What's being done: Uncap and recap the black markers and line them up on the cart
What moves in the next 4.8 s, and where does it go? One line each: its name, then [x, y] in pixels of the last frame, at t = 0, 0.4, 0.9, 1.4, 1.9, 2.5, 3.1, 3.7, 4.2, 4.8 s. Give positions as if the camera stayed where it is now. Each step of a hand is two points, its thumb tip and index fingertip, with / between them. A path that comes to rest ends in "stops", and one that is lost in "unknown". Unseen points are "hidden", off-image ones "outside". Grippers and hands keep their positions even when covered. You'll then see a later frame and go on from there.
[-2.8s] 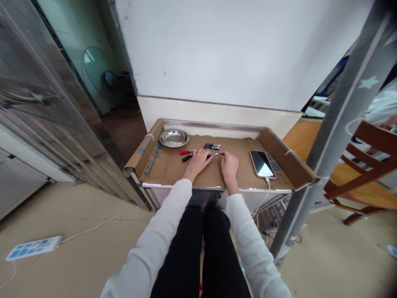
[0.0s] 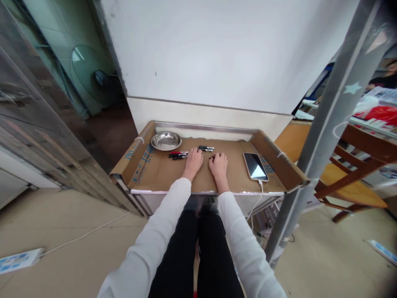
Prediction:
black marker: [206, 150] [205, 150] [206, 151] [207, 153] [205, 154] [206, 152] [206, 153] [184, 159] [178, 161] [178, 161]
left hand: [202, 155]/[201, 154] [205, 156]/[206, 156] [206, 155]/[210, 152] [205, 156]/[207, 150] [205, 156]/[205, 154] [205, 155]/[208, 153] [207, 156]/[208, 153] [183, 160]/[186, 159] [196, 156]/[200, 153] [200, 151]/[201, 150]
right hand: [214, 159]/[213, 158] [212, 157]/[211, 157] [210, 157]/[208, 155] [213, 157]/[211, 157] [218, 158]/[214, 155] [218, 156]/[216, 154] [213, 159]/[214, 145] [212, 160]/[212, 150] [211, 156]/[210, 149] [212, 155]/[211, 154]

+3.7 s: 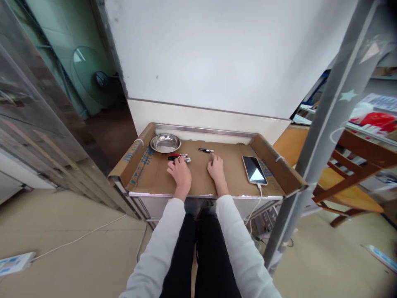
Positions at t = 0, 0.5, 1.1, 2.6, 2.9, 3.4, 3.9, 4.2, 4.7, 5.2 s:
left hand: [183, 163]/[186, 161] [196, 158]/[200, 156] [200, 154]/[201, 153] [198, 155]/[200, 155] [194, 152]/[191, 147] [194, 152]/[188, 146] [193, 152]/[194, 152] [194, 151]/[196, 152] [193, 148]/[195, 148] [207, 149]/[208, 147]
right hand: [212, 163]/[212, 153] [211, 159]/[210, 152] [212, 158]/[211, 157] [213, 158]/[212, 157] [213, 157]/[212, 158] [213, 157]/[212, 157] [213, 157]/[212, 157] [213, 157]/[212, 157] [213, 158]/[212, 157] [214, 154]/[212, 153]

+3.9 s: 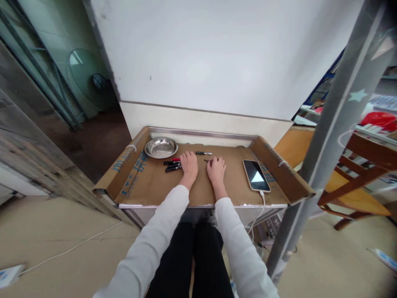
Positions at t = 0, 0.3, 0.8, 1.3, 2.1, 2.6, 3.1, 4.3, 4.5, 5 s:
black marker: [204, 153] [204, 153] [204, 153] [204, 153] [204, 153] [205, 154] [204, 159] [182, 168] [178, 169] [172, 172]
left hand: [190, 157]/[191, 156] [191, 156]/[193, 157] [190, 153]/[192, 153] [204, 154]/[205, 152] [203, 153]/[201, 153] [202, 157]/[207, 152] [205, 162]/[204, 159] [183, 171]/[184, 168] [176, 171]/[179, 167] [193, 177]/[196, 176]
right hand: [211, 162]/[211, 162] [211, 163]/[211, 162] [211, 163]/[210, 162] [212, 159]/[210, 158] [208, 160]/[207, 158] [210, 160]/[206, 159] [217, 161]/[214, 160] [209, 167]/[209, 154] [208, 168]/[203, 162] [206, 169]/[203, 163]

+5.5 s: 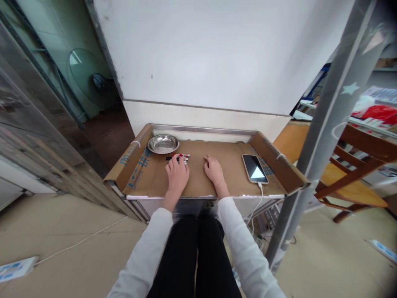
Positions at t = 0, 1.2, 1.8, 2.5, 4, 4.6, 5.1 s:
black marker: [178, 164] [210, 152] [202, 145] [203, 155] [206, 155] stops
left hand: [186, 167]/[185, 160] [208, 150]/[208, 142] [197, 144]/[197, 139] [199, 156]/[204, 154] [202, 156]/[201, 155] [196, 156]/[196, 157] [188, 163]/[187, 158]
right hand: [207, 162]/[203, 158] [215, 154]/[211, 152] [215, 155]/[213, 152] [208, 160]/[207, 157] [213, 156]/[212, 158] [215, 155]/[213, 158] [208, 159]/[206, 160]

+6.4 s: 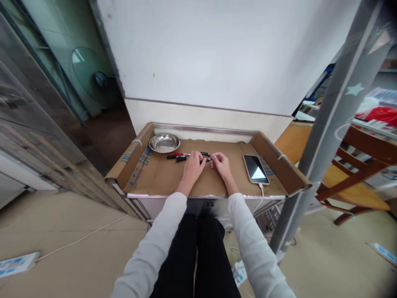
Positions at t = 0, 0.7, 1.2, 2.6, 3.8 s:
left hand: [204, 160]/[202, 158] [209, 161]/[209, 150] [198, 153]/[195, 148] [205, 163]/[205, 162] [200, 161]/[203, 159]
right hand: [212, 154]/[212, 157] [213, 157]/[211, 156] [213, 158]/[211, 155] [207, 163]/[207, 163] [215, 161]/[213, 160]

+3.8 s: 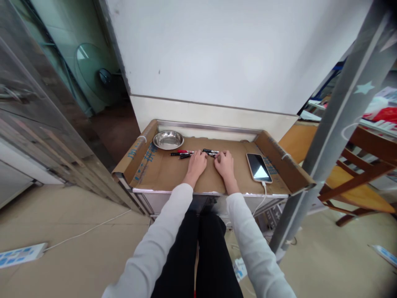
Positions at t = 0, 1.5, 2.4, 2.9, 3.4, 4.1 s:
black marker: [186, 156] [204, 151] [216, 153] [213, 153] [210, 157] [208, 157]
left hand: [204, 158]/[207, 157] [204, 153]/[204, 150] [213, 158]/[215, 147] [207, 151]/[206, 146] [208, 161]/[212, 160] [204, 159]/[207, 157]
right hand: [218, 159]/[216, 158] [222, 152]/[220, 150] [222, 153]/[222, 152] [223, 155]/[221, 153] [224, 154]/[227, 152] [212, 163]/[210, 159]

